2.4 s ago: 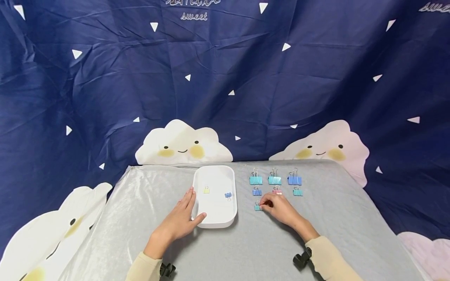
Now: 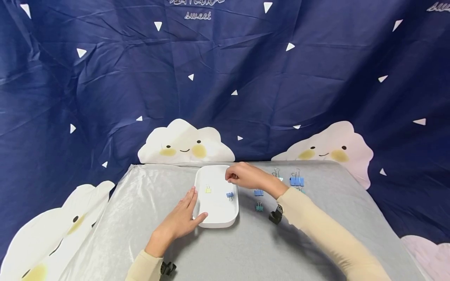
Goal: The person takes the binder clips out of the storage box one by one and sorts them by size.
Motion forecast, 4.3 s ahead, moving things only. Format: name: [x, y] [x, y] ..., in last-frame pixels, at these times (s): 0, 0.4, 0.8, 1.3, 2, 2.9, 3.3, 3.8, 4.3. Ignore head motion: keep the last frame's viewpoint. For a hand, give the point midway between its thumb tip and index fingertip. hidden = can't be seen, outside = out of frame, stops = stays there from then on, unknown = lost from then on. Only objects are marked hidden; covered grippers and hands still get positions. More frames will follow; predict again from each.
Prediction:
small blue binder clip: [230, 195] [230, 195] [230, 195] hidden hidden hidden hidden [227, 185] [239, 183]
right hand: [233, 181] [229, 183] [230, 196] [235, 200] [235, 198] [233, 201] [231, 195] [229, 191] [240, 185]

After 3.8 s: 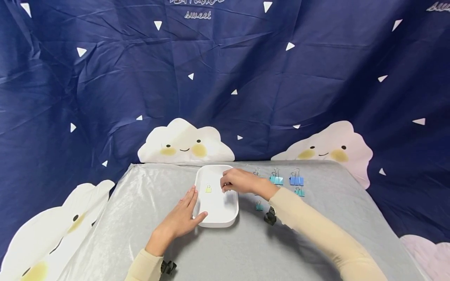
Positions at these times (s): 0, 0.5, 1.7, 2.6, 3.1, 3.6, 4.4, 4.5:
small blue binder clip: [227, 184] [238, 182] [268, 190] [282, 205] stops
right hand: [228, 191] [239, 184] [274, 189] [289, 203] [289, 207] [288, 207] [276, 190] [271, 187]

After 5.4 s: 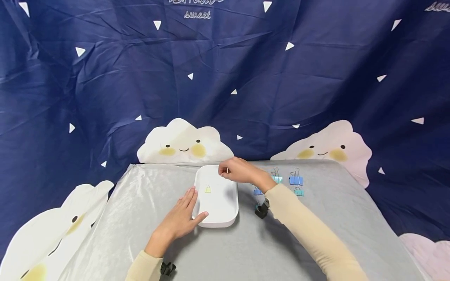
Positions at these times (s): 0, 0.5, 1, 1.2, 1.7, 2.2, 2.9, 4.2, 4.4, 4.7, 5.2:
small yellow binder clip: [208, 190] [208, 190] [208, 190] [208, 192] [210, 189] [212, 189] [220, 184] [254, 182] [260, 183] [271, 187] [286, 193]
right hand: [227, 175] [215, 177] [212, 187] [215, 191] [217, 188] [217, 186] [225, 182] [258, 179] [266, 181] [277, 184] [292, 191]

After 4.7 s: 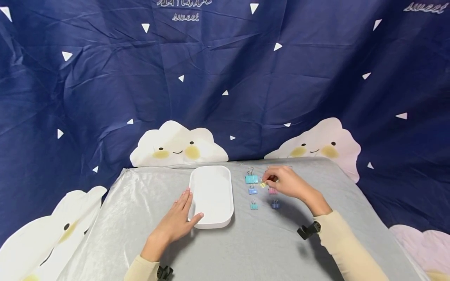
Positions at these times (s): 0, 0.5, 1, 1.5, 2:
small yellow binder clip: [264, 185] [278, 190] [290, 200] [296, 205] hidden
right hand: [269, 182] [285, 189] [296, 199] [302, 204] unknown

